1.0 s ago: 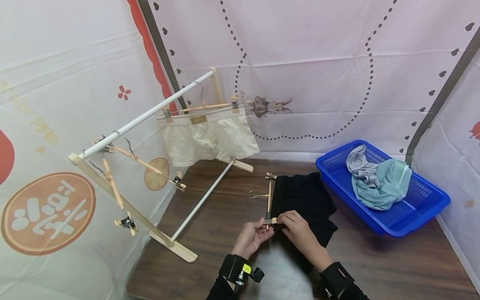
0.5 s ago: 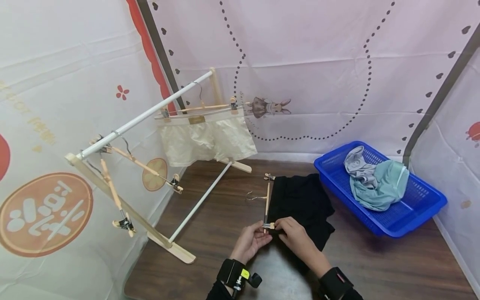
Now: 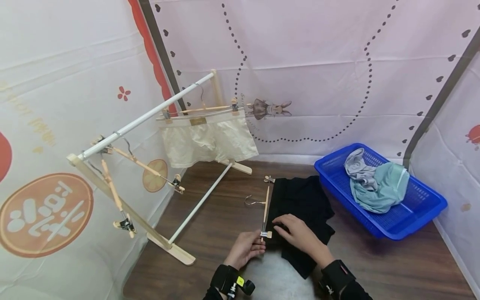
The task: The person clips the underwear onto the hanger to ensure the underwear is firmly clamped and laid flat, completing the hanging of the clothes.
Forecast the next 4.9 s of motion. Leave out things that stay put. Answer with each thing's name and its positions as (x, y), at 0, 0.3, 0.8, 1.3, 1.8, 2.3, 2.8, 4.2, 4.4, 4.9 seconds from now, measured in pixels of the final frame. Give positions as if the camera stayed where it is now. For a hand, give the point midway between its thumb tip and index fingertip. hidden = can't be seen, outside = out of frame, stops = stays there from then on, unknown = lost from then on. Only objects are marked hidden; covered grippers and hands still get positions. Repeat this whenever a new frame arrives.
black underwear: (301, 208) (304, 207) (297, 225) (292, 223) (292, 223) (294, 224) (295, 227) (290, 232) stops
left hand: (253, 231) (253, 234) (253, 237) (249, 225) (259, 185) (259, 177) unknown
right hand: (264, 223) (267, 213) (270, 195) (272, 179) (271, 183) (275, 182) (278, 179) (283, 176) stops

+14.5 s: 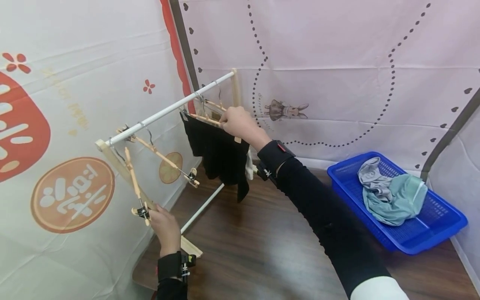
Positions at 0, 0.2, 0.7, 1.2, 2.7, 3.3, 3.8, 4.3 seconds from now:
left hand: (144, 201) (144, 202) (145, 202) (144, 201) (237, 199) (275, 195) (334, 195) unknown
right hand: (210, 125) (208, 128) (210, 126) (229, 141) (415, 227) unknown

